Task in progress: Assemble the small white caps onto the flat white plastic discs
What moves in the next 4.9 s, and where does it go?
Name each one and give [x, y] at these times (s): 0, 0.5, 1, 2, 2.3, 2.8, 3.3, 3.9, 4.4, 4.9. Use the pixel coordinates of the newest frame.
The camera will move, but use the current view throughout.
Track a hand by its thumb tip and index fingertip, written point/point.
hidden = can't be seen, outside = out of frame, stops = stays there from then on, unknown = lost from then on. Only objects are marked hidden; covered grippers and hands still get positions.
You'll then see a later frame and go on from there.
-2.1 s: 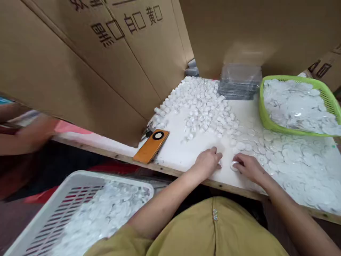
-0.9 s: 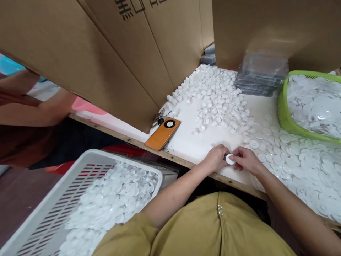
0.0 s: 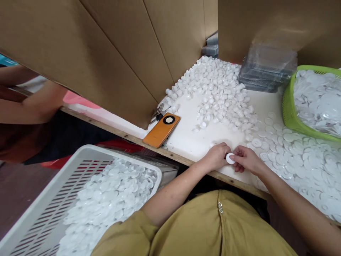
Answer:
left hand: [233, 163]/[230, 159] [231, 163]/[229, 156] [228, 168]/[228, 163] [216, 152]/[217, 146] [224, 157]/[221, 153] [223, 159]/[221, 154] [224, 157]/[222, 154] [228, 159]/[224, 150] [225, 163]/[223, 159] [121, 180]/[119, 178]
right hand: [228, 156]/[234, 157] [227, 156]/[233, 154] [225, 161]/[229, 161] [257, 147]/[257, 147] [225, 152]/[229, 153] [219, 152]/[225, 151] [222, 153]/[229, 153] [224, 153]/[229, 152] [222, 156]/[224, 156] [262, 146]/[264, 144]

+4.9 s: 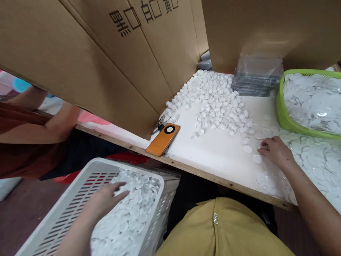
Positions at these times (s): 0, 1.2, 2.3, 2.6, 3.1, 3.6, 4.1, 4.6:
flat white plastic disc: hidden [237, 153] [220, 157] [220, 158] [219, 156] [215, 162] hidden hidden
left hand: [126, 188]/[125, 187] [220, 153]/[222, 150] [222, 159]/[220, 156] [222, 161]/[220, 157] [222, 163]/[219, 156] [218, 166]/[218, 162] [130, 194]/[129, 191] [226, 164]/[228, 160]
right hand: [260, 148]/[263, 146] [236, 151]/[239, 151] [217, 155]/[222, 154] [217, 155]/[222, 154] [219, 157]/[224, 155] [216, 159]/[220, 158] [254, 146]/[250, 139] [223, 159]/[228, 164]

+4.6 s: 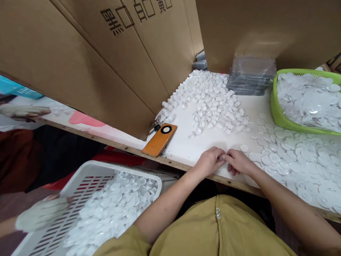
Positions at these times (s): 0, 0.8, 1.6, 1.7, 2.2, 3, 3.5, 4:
flat white plastic disc: hidden [224, 155] [223, 152] [217, 163] hidden hidden hidden hidden
left hand: [224, 162]/[226, 159] [227, 158]/[226, 154] [225, 160]/[225, 153] [216, 161]/[215, 159] unknown
right hand: [221, 158]/[226, 162] [221, 154]/[227, 153] [221, 155]/[226, 153] [219, 155]/[222, 155] [238, 139]/[238, 136] [262, 137]/[263, 139] [231, 154]/[236, 154] [230, 154]/[236, 153]

